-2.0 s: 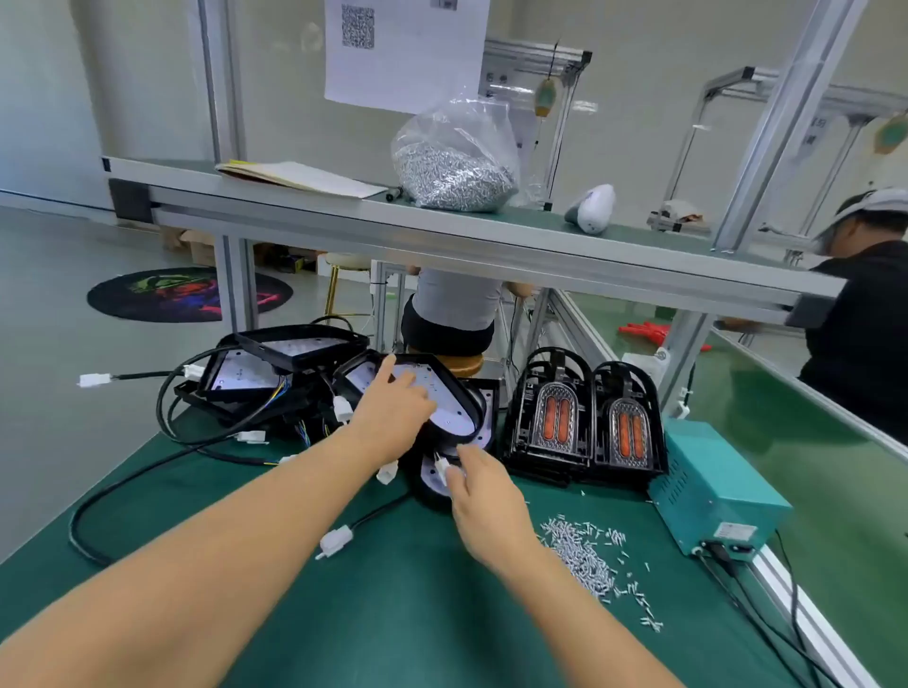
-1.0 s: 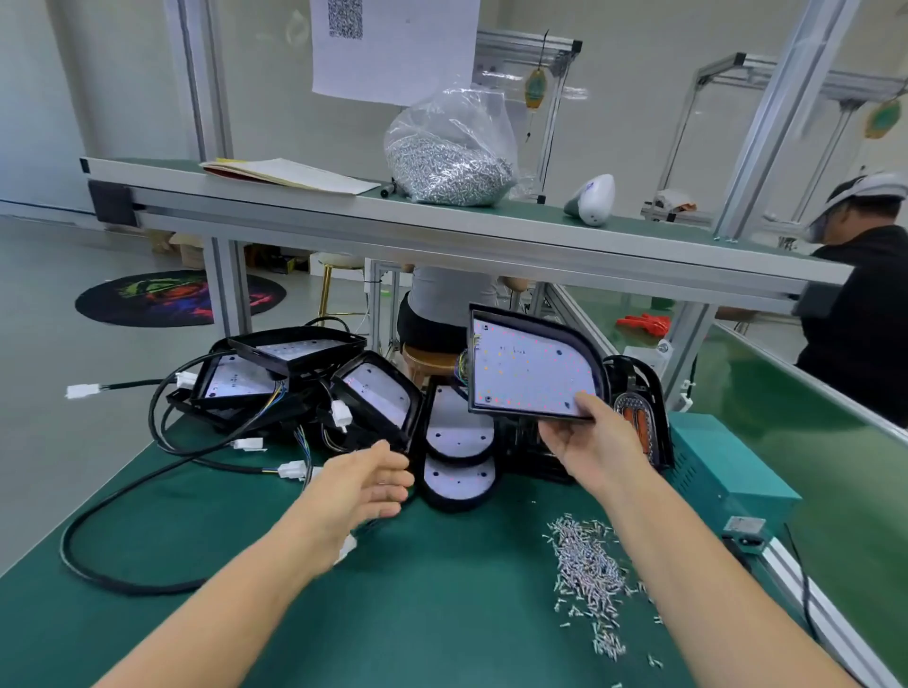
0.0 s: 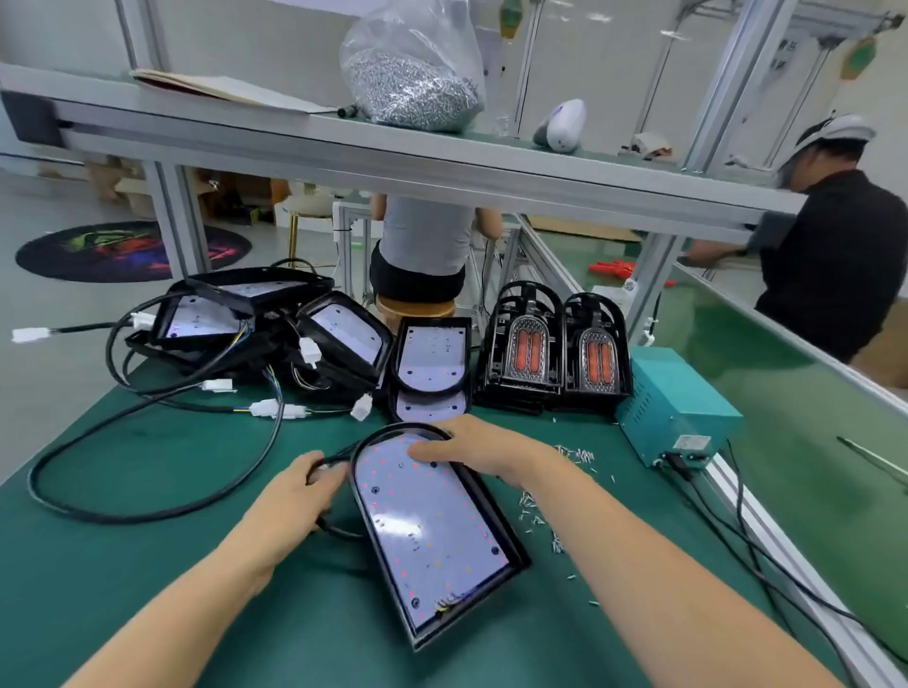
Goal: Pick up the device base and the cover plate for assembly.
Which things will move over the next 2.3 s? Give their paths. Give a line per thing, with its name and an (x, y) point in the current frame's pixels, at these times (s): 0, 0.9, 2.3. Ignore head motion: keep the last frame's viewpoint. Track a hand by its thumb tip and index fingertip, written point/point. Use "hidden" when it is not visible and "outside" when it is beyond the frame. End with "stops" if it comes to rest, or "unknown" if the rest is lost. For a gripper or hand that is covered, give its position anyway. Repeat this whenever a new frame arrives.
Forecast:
black device base with white LED board: (430, 528) (407, 516) (396, 513)
black cover plate with orange strips: (525, 345) (525, 337) (410, 512)
left hand: (345, 468)/(342, 467) (360, 473)/(351, 475) (337, 429)/(394, 439)
right hand: (401, 448)/(401, 452) (501, 347)/(554, 323) (406, 558)/(424, 478)

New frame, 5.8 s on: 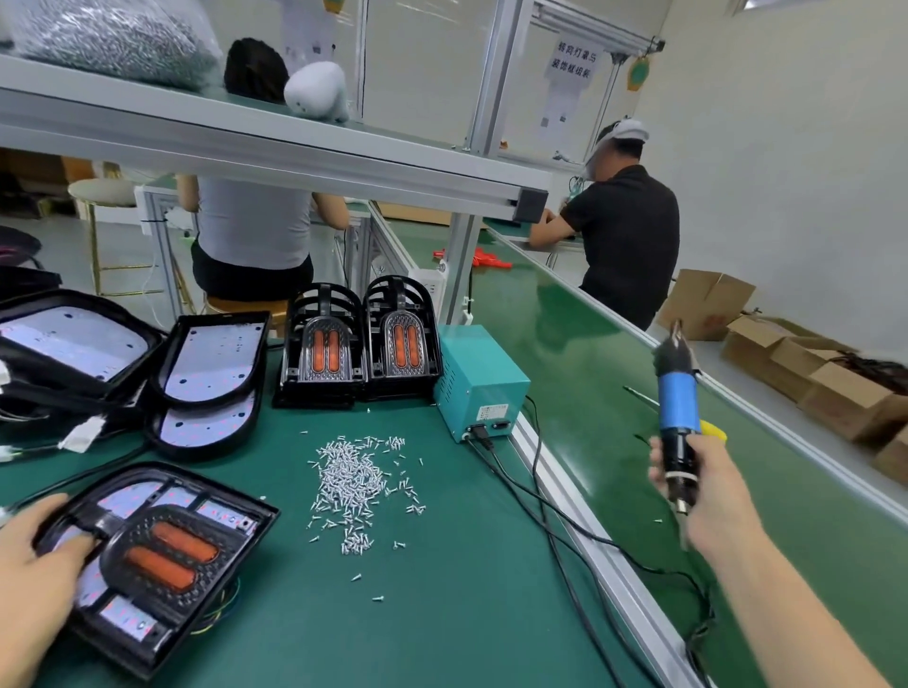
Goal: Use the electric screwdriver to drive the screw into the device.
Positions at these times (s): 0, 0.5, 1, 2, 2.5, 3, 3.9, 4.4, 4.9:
black device base with white LED board: hidden hidden (161, 593) (103, 604) stops
black cover plate with orange strips: hidden hidden (170, 589) (140, 593) stops
blue and black electric screwdriver: (678, 418) (539, 371) (504, 358) (503, 395) (456, 369) (328, 352) (308, 368) (312, 385) (300, 386)
small silver screw: hidden hidden hidden hidden hidden (114, 506) (120, 501) (113, 494) (103, 486)
right hand: (681, 440)/(663, 434) (504, 372)/(495, 368) (456, 368)/(452, 349) (452, 382)/(467, 355) (417, 342)/(431, 316) (286, 315)/(317, 319) (268, 339)/(294, 334) (281, 350)/(299, 357) (273, 346)/(286, 361)

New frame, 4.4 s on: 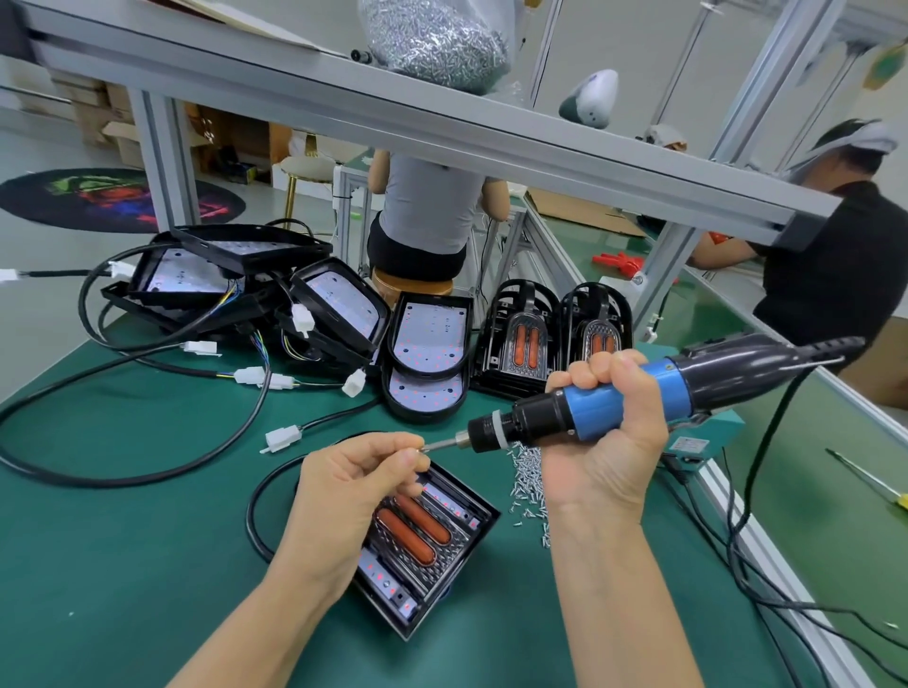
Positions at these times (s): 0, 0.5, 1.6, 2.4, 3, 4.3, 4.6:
black device base with white LED board: (406, 536) (406, 536) (413, 514) stops
black cover plate with orange strips: (413, 529) (413, 529) (425, 512) stops
blue and black electric screwdriver: (631, 399) (611, 396) (554, 378) (506, 362) (490, 353) (471, 335) (487, 323)
small silver screw: (423, 448) (411, 438) (397, 457) (398, 456) (397, 460) hidden hidden
left hand: (415, 461)/(426, 446) (406, 453)/(416, 431) (352, 469)/(345, 451) (362, 462)/(373, 433) (348, 469)/(362, 452) (480, 386)/(452, 316) (449, 350)/(437, 352)
right hand: (599, 358)/(626, 370) (583, 352)/(606, 370) (513, 354)/(537, 358) (460, 349)/(480, 353) (462, 336)/(477, 311) (460, 332)/(437, 312) (426, 333)/(473, 316)

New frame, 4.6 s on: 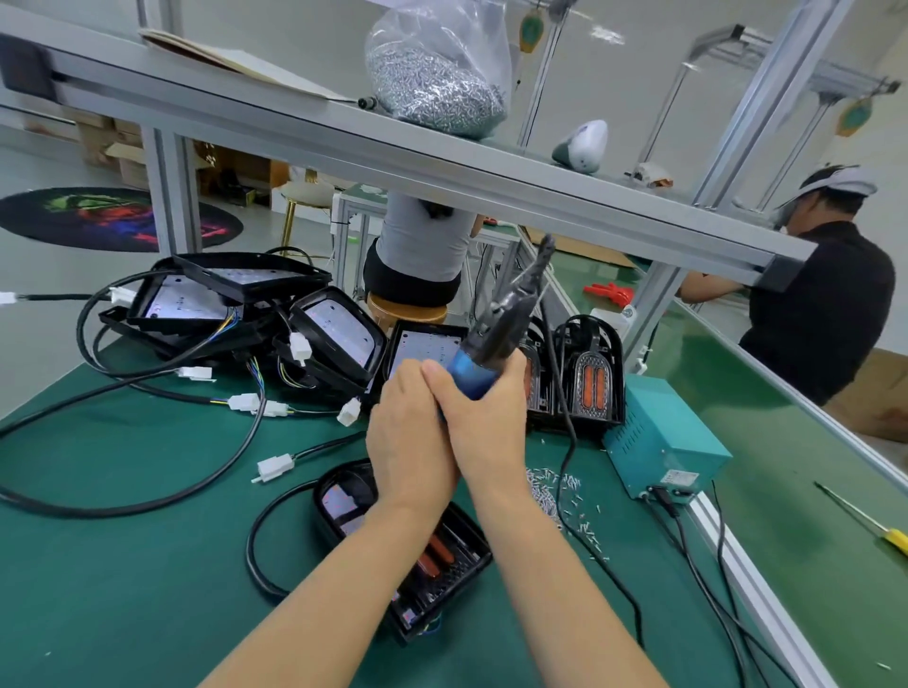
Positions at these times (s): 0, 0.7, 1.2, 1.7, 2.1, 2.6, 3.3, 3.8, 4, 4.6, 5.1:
black device base with white LED board: (406, 546) (406, 546) (406, 546) (403, 544) (404, 547) (402, 545) (399, 544) (423, 553) stops
black cover plate with orange strips: (431, 559) (431, 559) (431, 559) (417, 540) (417, 548) (415, 546) (413, 542) (429, 549) stops
blue and black electric screwdriver: (482, 357) (480, 341) (478, 377) (483, 401) (490, 407) (484, 401) (594, 422) (716, 480) (732, 491) (757, 501) (671, 471)
left hand: (444, 382)/(433, 385) (487, 340)/(476, 300) (318, 372)/(298, 363) (354, 502)/(354, 493) (356, 483)/(354, 478) (355, 483)/(353, 478) (326, 507)/(305, 472) (519, 507)/(519, 521) (506, 525)/(516, 535) (533, 514)/(525, 522) (447, 520)/(448, 500)
right hand: (423, 366)/(469, 350) (422, 361)/(427, 341) (435, 373)/(453, 351) (457, 378)/(475, 359) (457, 378)/(477, 362) (444, 388)/(459, 391) (561, 388)/(586, 371) (694, 435)/(722, 429) (711, 442)/(743, 438) (739, 451)/(776, 448) (662, 424)/(683, 415)

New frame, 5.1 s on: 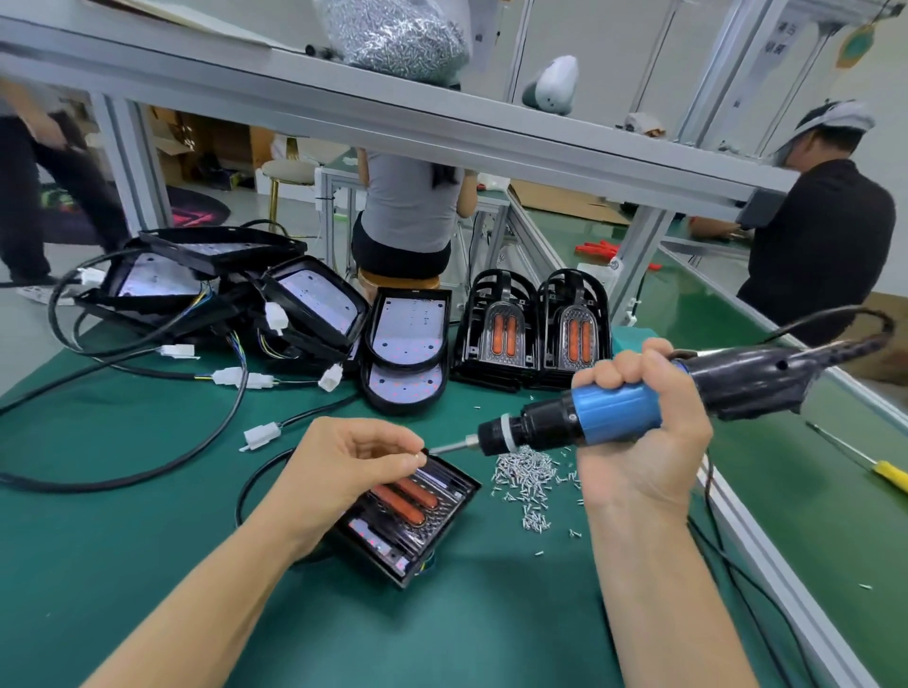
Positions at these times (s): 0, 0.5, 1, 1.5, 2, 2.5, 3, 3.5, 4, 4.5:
black device base with white LED board: (397, 504) (397, 504) (382, 499) (390, 500) (379, 489) (379, 489) (379, 489) (379, 489) (379, 489) (350, 502)
black cover plate with orange strips: (406, 499) (406, 499) (414, 508) (421, 507) (390, 486) (390, 486) (390, 486) (390, 486) (390, 486) (384, 499)
blue and black electric screwdriver: (638, 404) (600, 400) (562, 405) (587, 413) (709, 445) (712, 449) (713, 446) (646, 403) (469, 371) (404, 394)
small silver screw: (427, 452) (440, 468) hidden hidden hidden hidden hidden hidden hidden hidden
small silver screw: hidden hidden hidden hidden hidden hidden hidden (437, 454) (313, 458) (290, 491)
left hand: (423, 469)/(425, 451) (401, 469)/(418, 464) (427, 466)/(445, 469) (420, 470)/(440, 481) (493, 458)/(512, 467) (479, 458)/(502, 467) (504, 466)/(509, 482) (432, 472)/(433, 461) (277, 467)/(291, 458) (284, 474)/(298, 472)
right hand: (628, 359)/(650, 348) (569, 363)/(599, 347) (529, 376)/(548, 361) (550, 380)/(573, 376) (681, 399)/(708, 398) (680, 404)/(719, 405) (683, 400)/(718, 397) (642, 360)/(660, 354) (439, 335)/(464, 324) (370, 364)/(390, 350)

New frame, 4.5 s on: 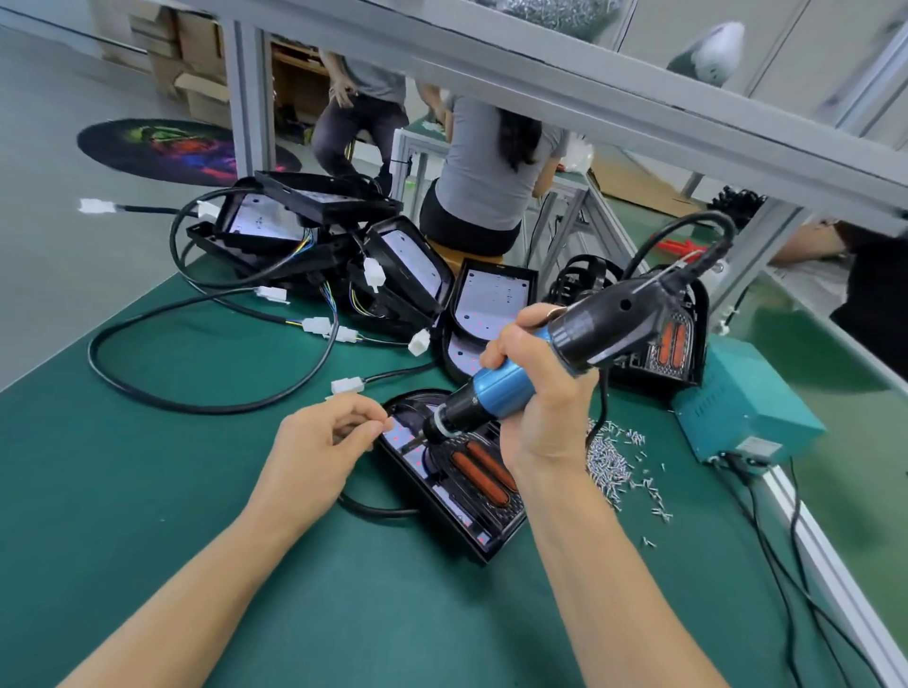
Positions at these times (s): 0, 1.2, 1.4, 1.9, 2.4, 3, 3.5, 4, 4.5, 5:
black device base with white LED board: (457, 471) (524, 483) (524, 483) (524, 483) (524, 483) (524, 483) (478, 483) (473, 479) (468, 470) (468, 470)
black cover plate with orange strips: (477, 472) (439, 442) (439, 442) (439, 442) (439, 442) (439, 442) (478, 472) (483, 476) (529, 491) (529, 491)
blue and black electric screwdriver: (528, 372) (782, 461) (817, 489) (792, 483) (858, 488) (778, 462) (683, 475) (661, 475) (875, 494) (866, 589)
small silver screw: hidden hidden hidden hidden hidden (516, 471) (499, 538) (490, 547) hidden hidden
left hand: (373, 429)/(390, 430) (523, 447)/(541, 448) (590, 431)/(605, 439) (555, 438)/(569, 450) (569, 458)/(571, 448) (508, 475)/(521, 470) (456, 478)/(482, 487) (462, 477)/(486, 482) (533, 485)/(547, 489) (585, 515)/(597, 508)
right hand: (496, 335)/(519, 324) (769, 409)/(809, 406) (805, 435)/(850, 439) (771, 431)/(808, 435) (858, 434)/(889, 436) (789, 406)/(806, 404) (654, 424)/(681, 411) (632, 424)/(665, 420) (840, 421)/(878, 436) (798, 513)/(825, 538)

